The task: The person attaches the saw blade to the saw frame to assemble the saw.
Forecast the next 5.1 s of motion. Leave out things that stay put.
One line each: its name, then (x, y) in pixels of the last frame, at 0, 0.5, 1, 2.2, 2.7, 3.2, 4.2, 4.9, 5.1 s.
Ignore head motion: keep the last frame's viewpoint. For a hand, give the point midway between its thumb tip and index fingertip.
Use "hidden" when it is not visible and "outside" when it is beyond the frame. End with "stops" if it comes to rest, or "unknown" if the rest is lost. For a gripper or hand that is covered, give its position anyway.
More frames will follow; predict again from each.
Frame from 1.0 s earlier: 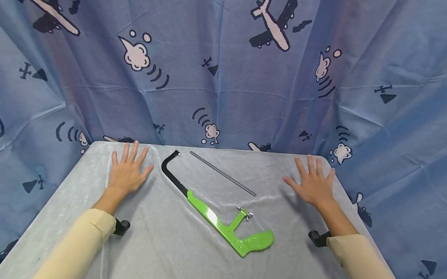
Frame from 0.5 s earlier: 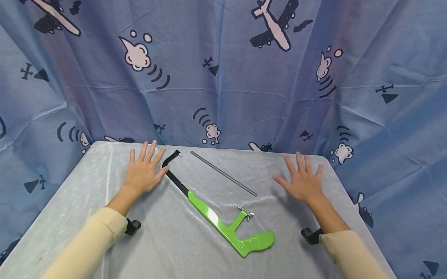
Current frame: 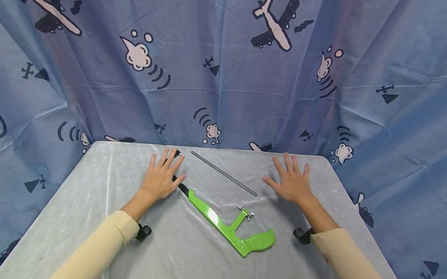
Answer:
green and black hacksaw frame: (214, 217) (214, 217) (214, 217) (214, 217) (214, 217) (214, 217) (205, 208) stops
right hand: (276, 167) (266, 169) (258, 168) (248, 180) (246, 184) (247, 185) (248, 185) (245, 184) (243, 184)

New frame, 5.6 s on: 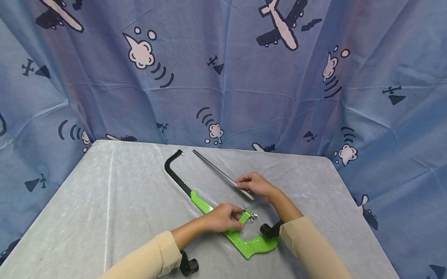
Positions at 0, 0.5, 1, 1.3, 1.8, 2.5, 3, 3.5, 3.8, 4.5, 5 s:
thin metal saw blade: (223, 175) (221, 175) (217, 176) (214, 176) (214, 177) (214, 179) stops
right hand: (243, 183) (241, 183) (237, 185) (235, 185) (235, 187) (235, 190) stops

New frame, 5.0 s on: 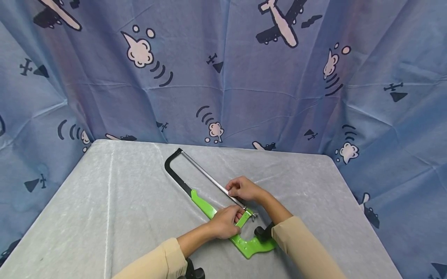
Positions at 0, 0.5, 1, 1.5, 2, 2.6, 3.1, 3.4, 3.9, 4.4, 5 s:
right hand: (235, 192) (241, 191) (258, 202) (265, 213) (265, 215) (263, 222) (262, 222) (262, 222) (263, 220) (262, 218) (266, 213)

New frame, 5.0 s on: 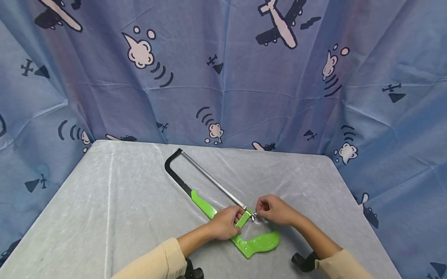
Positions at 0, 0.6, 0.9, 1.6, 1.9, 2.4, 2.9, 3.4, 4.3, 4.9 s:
right hand: (265, 213) (266, 214) (265, 217) (262, 224) (261, 224) (262, 223) (262, 221) (263, 214) stops

